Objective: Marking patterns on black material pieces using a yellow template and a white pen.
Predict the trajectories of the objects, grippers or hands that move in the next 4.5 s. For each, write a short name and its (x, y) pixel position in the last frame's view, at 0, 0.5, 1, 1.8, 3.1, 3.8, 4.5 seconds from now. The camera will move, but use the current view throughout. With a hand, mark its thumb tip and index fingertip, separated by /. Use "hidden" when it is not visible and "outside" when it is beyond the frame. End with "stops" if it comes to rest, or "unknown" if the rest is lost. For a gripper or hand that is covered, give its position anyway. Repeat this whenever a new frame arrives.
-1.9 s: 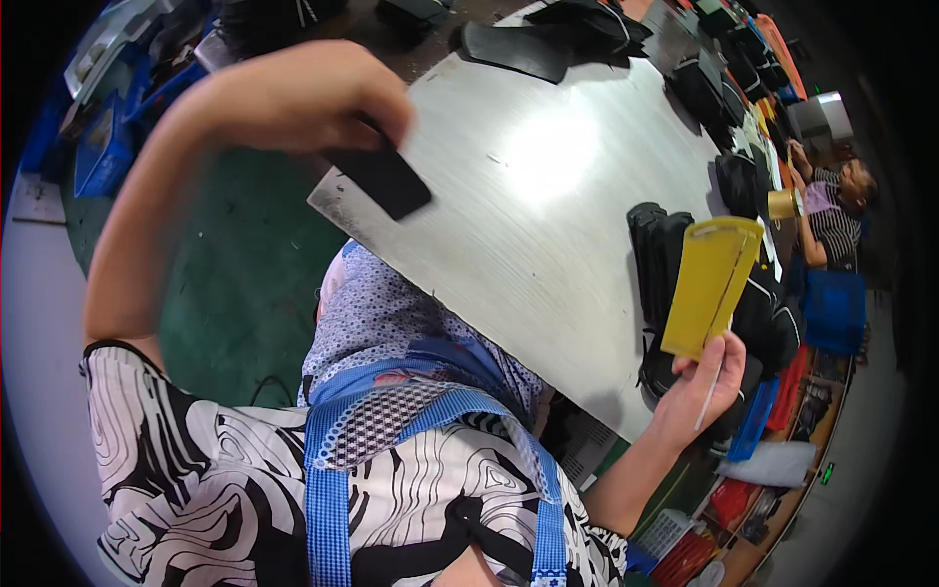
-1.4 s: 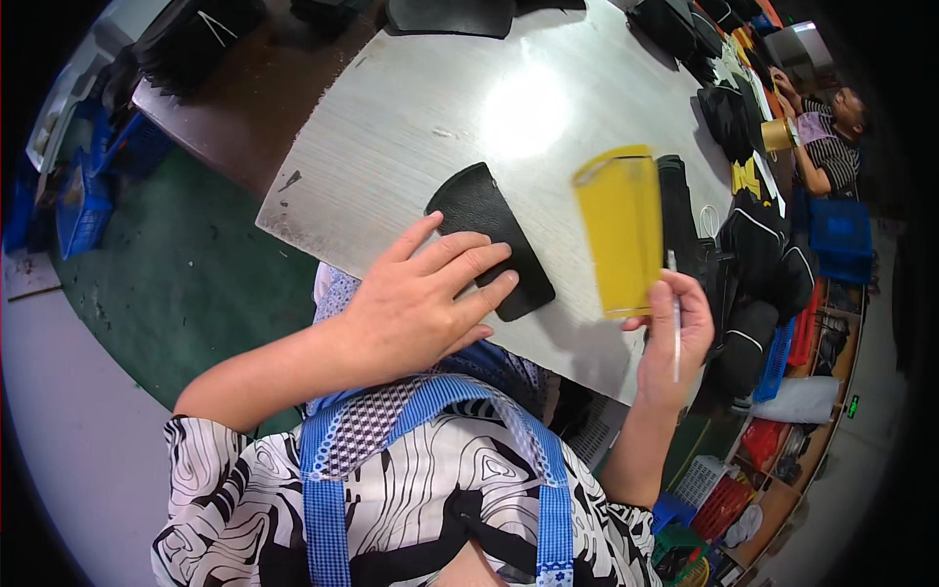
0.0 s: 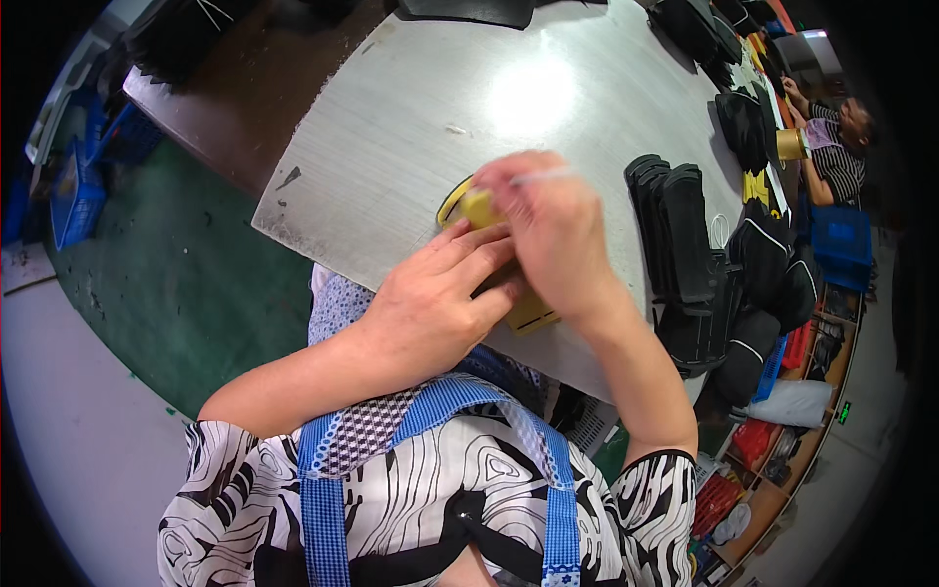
yellow template: (491, 242) (500, 245) (529, 283) (560, 244) (509, 233) (529, 258) (535, 271)
white pen: (531, 179) (628, 309) (568, 322) (641, 327) (617, 244) (629, 305) (599, 303)
left hand: (489, 308)/(506, 285) (487, 300)/(511, 271) (503, 294)/(549, 258) (483, 301)/(518, 261) (502, 296)/(519, 272) (509, 292)/(516, 268) (497, 282)/(520, 244)
right hand: (484, 188)/(487, 186) (572, 297)/(571, 299) (544, 286)/(559, 267) (605, 289)/(609, 275) (563, 240)/(555, 249) (585, 286)/(580, 285) (562, 292)/(555, 300)

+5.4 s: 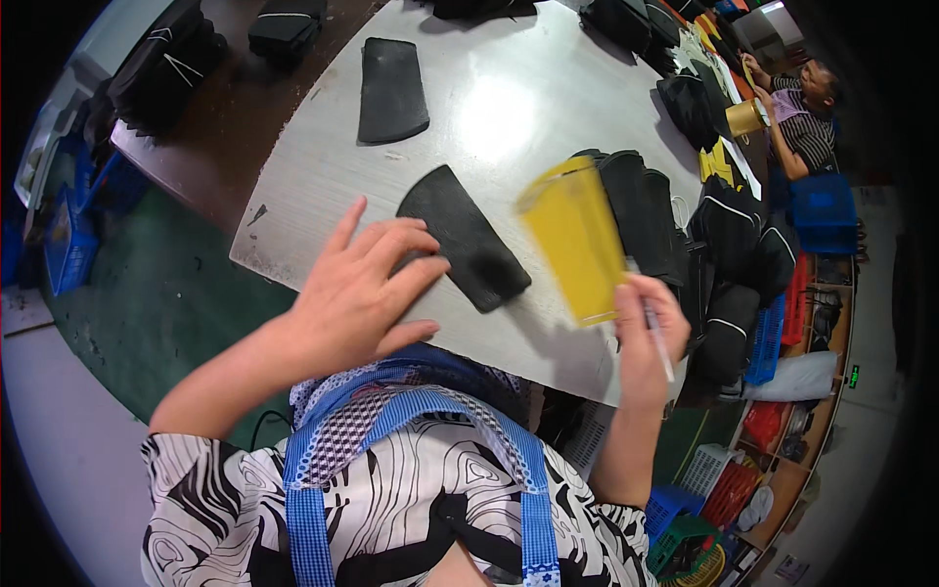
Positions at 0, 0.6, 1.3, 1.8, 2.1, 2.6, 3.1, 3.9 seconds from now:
yellow template: (577, 239) (466, 239) (470, 238) (489, 256) (491, 260) (502, 233) (555, 246) (399, 224)
white pen: (651, 320) (603, 218) (593, 284) (554, 303) (565, 304) (574, 295) (643, 315) (429, 197)
black material piece: (393, 92) (393, 92) (393, 92) (393, 92) (393, 92) (393, 92) (445, 247) hidden
left hand: (418, 319)/(445, 259) (469, 300)/(487, 265) (469, 295)/(484, 268) (475, 293)/(479, 268) (468, 292)/(480, 265) (470, 238)/(487, 159) (413, 313)/(438, 269) (457, 309)/(466, 285)
right hand: (618, 289)/(616, 281) (529, 198)/(523, 194) (538, 281)/(540, 285) (519, 290)/(517, 294) (527, 288)/(522, 295) (545, 271)/(558, 256) (611, 279)/(608, 269) (391, 224)/(391, 220)

